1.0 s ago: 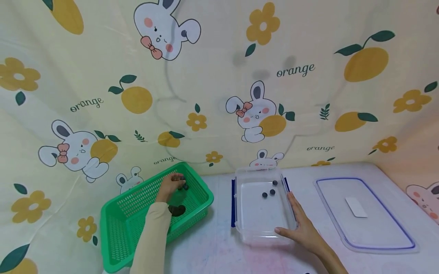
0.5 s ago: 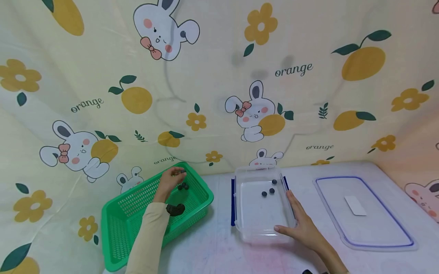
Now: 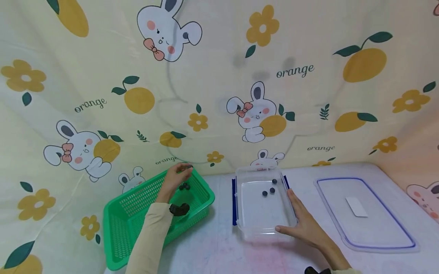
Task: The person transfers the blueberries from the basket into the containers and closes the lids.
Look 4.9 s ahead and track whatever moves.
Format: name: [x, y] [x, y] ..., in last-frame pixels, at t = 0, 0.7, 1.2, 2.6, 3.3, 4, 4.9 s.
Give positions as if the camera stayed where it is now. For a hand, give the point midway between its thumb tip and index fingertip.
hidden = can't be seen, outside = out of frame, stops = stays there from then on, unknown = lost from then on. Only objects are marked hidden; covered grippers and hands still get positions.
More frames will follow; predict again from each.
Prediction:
dark blueberry: [191, 167] [219, 165] [243, 167] [269, 182] [267, 190] hidden [256, 181]
left hand: [196, 167] [224, 165] [248, 167] [271, 183] [271, 188] [271, 175] [261, 159]

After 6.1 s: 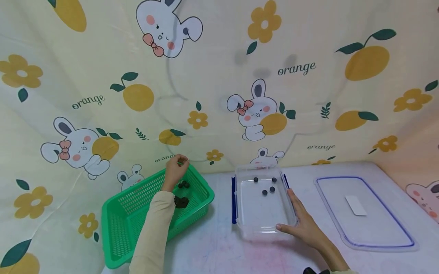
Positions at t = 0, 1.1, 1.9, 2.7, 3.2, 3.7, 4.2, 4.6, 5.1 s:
dark blueberry: [187, 185] hidden [188, 190] [185, 171] [198, 159] [228, 160] [252, 161] [257, 166] [261, 174]
left hand: [192, 160] [192, 186] [192, 193] [190, 171] [204, 160] [234, 161] [257, 162] [262, 167] [266, 174]

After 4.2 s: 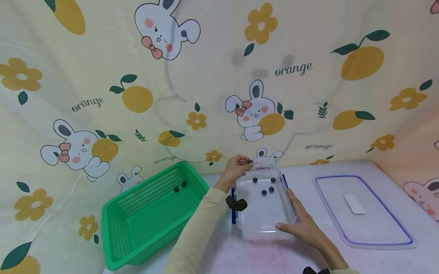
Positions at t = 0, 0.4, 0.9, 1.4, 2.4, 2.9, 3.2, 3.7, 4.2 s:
dark blueberry: [251, 161] [256, 166] [260, 174] [261, 183] [266, 188] stops
left hand: [256, 162] [261, 167] [265, 174] [265, 184] [263, 184] [263, 170] [260, 162] [245, 152] [215, 154]

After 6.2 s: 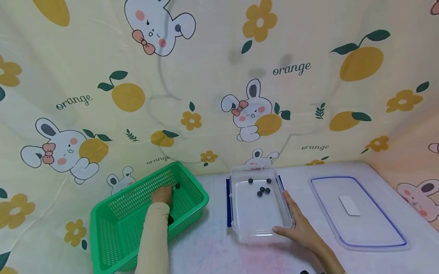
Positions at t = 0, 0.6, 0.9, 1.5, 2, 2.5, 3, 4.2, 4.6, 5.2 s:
dark blueberry: [171, 189] [168, 185] [170, 181] [175, 173] [195, 168] [225, 166] [248, 165] [259, 192] stops
left hand: [175, 192] [174, 186] [175, 182] [180, 173] [200, 169] [229, 168] [253, 166] [263, 191] [261, 195] [260, 191]

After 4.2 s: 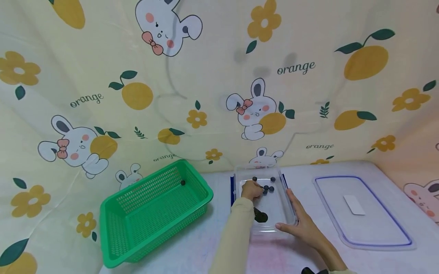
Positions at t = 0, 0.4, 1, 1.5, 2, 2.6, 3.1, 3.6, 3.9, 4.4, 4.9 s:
left hand: [266, 190] [265, 193] [264, 189] [264, 173] [256, 164] [222, 157] [195, 161] [186, 174] [185, 178] [188, 183] [189, 184]

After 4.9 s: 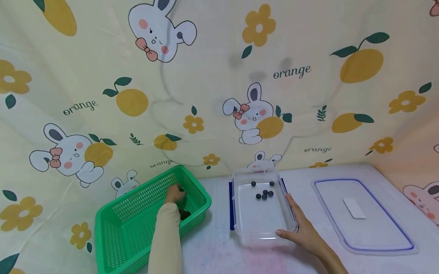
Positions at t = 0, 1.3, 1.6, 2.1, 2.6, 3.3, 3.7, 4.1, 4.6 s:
dark blueberry: [181, 190] [183, 188] [182, 183] [180, 176] [184, 166] [221, 162] [243, 160] [252, 161] [258, 171]
left hand: [187, 189] [187, 189] [186, 184] [185, 175] [192, 167] [228, 163] [249, 161] [258, 161] [263, 170]

